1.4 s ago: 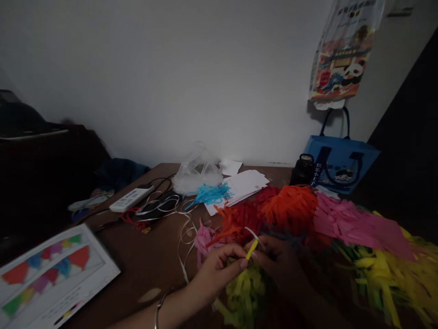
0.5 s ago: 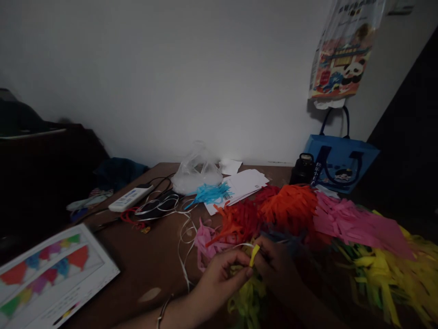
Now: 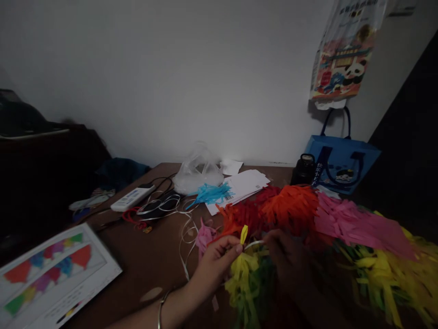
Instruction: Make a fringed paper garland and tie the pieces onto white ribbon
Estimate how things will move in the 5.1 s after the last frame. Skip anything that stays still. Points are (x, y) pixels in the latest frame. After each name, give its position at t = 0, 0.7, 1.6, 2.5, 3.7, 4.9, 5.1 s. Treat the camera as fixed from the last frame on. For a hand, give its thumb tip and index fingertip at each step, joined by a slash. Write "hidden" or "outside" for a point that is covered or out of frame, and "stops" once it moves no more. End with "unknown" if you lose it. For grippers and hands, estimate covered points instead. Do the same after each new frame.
white ribbon with tassel garland: (255, 243) (255, 245) (257, 233) (261, 228) (252, 237) (262, 236) (262, 236)
yellow paper tassel: (242, 272) (246, 281) (263, 260) (262, 263) hidden (268, 255) (267, 257)
pink paper tassel: (205, 239) (205, 239) (205, 239) (219, 256) (257, 278) (247, 280) (246, 280)
green paper tassel: (259, 288) (252, 305) (253, 283) (260, 296) hidden hidden hidden
left hand: (244, 245)/(240, 253) (250, 258)/(248, 261) (233, 249)/(238, 255) (208, 225)/(205, 228) (262, 264)/(258, 260) (255, 255)/(248, 258) (254, 254)/(249, 256)
right hand: (267, 237)/(264, 249) (259, 244)/(255, 252) (267, 253)/(264, 225) (272, 235)/(262, 242) (263, 247)/(256, 248) (278, 241)/(273, 246) (278, 240)/(273, 247)

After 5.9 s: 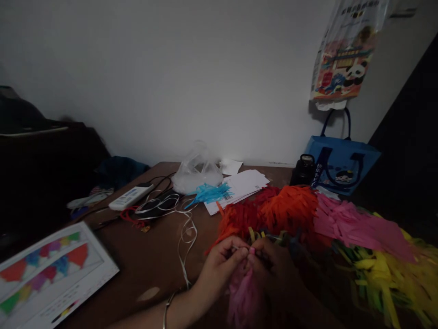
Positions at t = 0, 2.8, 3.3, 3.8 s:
white ribbon with tassel garland: (246, 249) (423, 191) outside (371, 251)
yellow paper tassel: (264, 239) (382, 279) outside (407, 296)
pink paper tassel: (243, 291) (416, 241) outside outside
green paper tassel: hidden (353, 317) hidden (371, 321)
left hand: (247, 249)/(247, 255) (247, 245)/(249, 238) (323, 280)/(322, 250) (237, 242)/(242, 221)
right hand: (252, 252)/(255, 263) outside unknown

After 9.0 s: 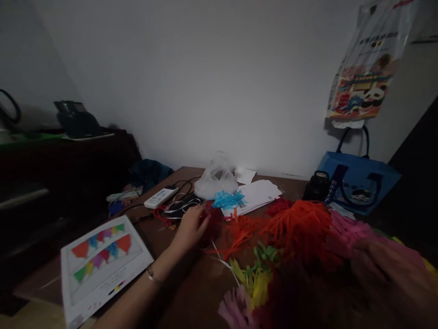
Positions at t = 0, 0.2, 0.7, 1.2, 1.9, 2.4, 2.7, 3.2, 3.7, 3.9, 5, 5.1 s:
white ribbon with tassel garland: hidden (274, 266) (265, 223) (263, 225) (259, 230) (259, 231) (256, 238) stops
red paper tassel: (212, 222) (238, 238) (260, 259) (260, 264) (262, 267) (262, 271) (260, 275) (260, 274) (253, 261) (253, 262) (251, 269) (251, 267)
left hand: (214, 218)/(215, 220) (232, 226)/(231, 230) (263, 237)/(266, 244) (262, 245)/(257, 245) (265, 252)/(259, 251) (267, 256)/(260, 258) (266, 256)/(261, 258) (265, 253)/(259, 256) (254, 238)/(248, 239) (255, 239)/(249, 240) (240, 214)/(242, 216) (232, 205)/(231, 202)

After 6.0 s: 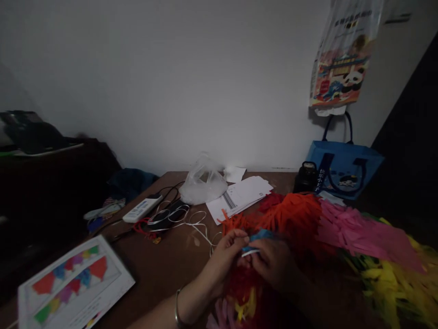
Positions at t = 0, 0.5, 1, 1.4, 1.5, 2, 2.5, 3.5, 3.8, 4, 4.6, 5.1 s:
white ribbon with tassel garland: (250, 252) (258, 239) (255, 234) (252, 239) (251, 238) (252, 231) (247, 237) (252, 232) (258, 226) (267, 227) outside (252, 328)
red paper tassel: (245, 283) (246, 296) (247, 299) (246, 301) (245, 301) (244, 296) (244, 298) (240, 294) (242, 295) (243, 296) hidden hidden
blue paper tassel: (259, 239) (255, 263) (253, 268) (254, 271) (253, 272) (248, 262) (249, 267) (249, 263) (252, 262) (258, 264) (254, 326) (259, 321)
orange paper tassel: (235, 225) (235, 225) (235, 225) (235, 225) (235, 225) (235, 225) (235, 225) (235, 230) (232, 228) (214, 236) outside outside
left hand: (250, 238)/(246, 236) (252, 246)/(252, 260) (251, 249)/(250, 263) (254, 254)/(249, 270) (254, 254)/(252, 268) (244, 242)/(243, 254) (248, 248)/(247, 258) (236, 239)/(237, 240) (230, 237)/(229, 239) (218, 233)/(223, 234) outside outside
right hand: (253, 251)/(247, 251) (256, 241)/(249, 242) (256, 245)/(252, 247) (259, 252)/(257, 251) (257, 253)/(257, 252) (257, 236)/(256, 246) (253, 245)/(252, 251) (257, 238)/(252, 250) (263, 230)/(259, 242) (271, 233)/(269, 244) outside outside

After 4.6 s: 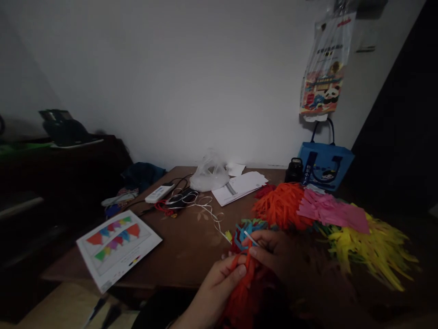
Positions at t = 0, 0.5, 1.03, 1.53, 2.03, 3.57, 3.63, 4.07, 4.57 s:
white ribbon with tassel garland: (250, 239) (247, 242) (240, 255) (233, 264) (223, 258) (264, 214) (260, 217) (270, 229) (269, 221)
yellow paper tassel: hidden hidden hidden hidden hidden (260, 245) (259, 246) (258, 240) (226, 251)
pink paper tassel: (227, 261) (227, 261) (234, 268) (241, 275) (249, 284) (274, 223) (272, 225) hidden hidden
red paper tassel: hidden hidden hidden hidden hidden (287, 221) (286, 230) hidden hidden
blue paper tassel: (248, 233) (251, 236) (254, 236) (254, 239) (270, 253) (294, 213) (293, 220) (272, 223) (252, 226)
orange paper tassel: (244, 288) (245, 301) (234, 296) (237, 307) (275, 322) (307, 246) (306, 251) (302, 271) (249, 253)
green paper tassel: hidden hidden hidden hidden hidden (243, 241) (242, 243) (241, 239) (233, 246)
left hand: (249, 266)/(254, 278) (250, 279)/(257, 286) (234, 271)/(240, 277) (235, 274)/(236, 256) (163, 228)/(165, 228) unknown
right hand: (249, 250)/(241, 250) (248, 262)/(253, 269) (248, 261)/(252, 278) (240, 269)/(243, 281) (290, 292)/(292, 305) (339, 158)/(340, 166) (334, 168)/(333, 175) (346, 171)/(338, 181) (345, 219)/(352, 221)

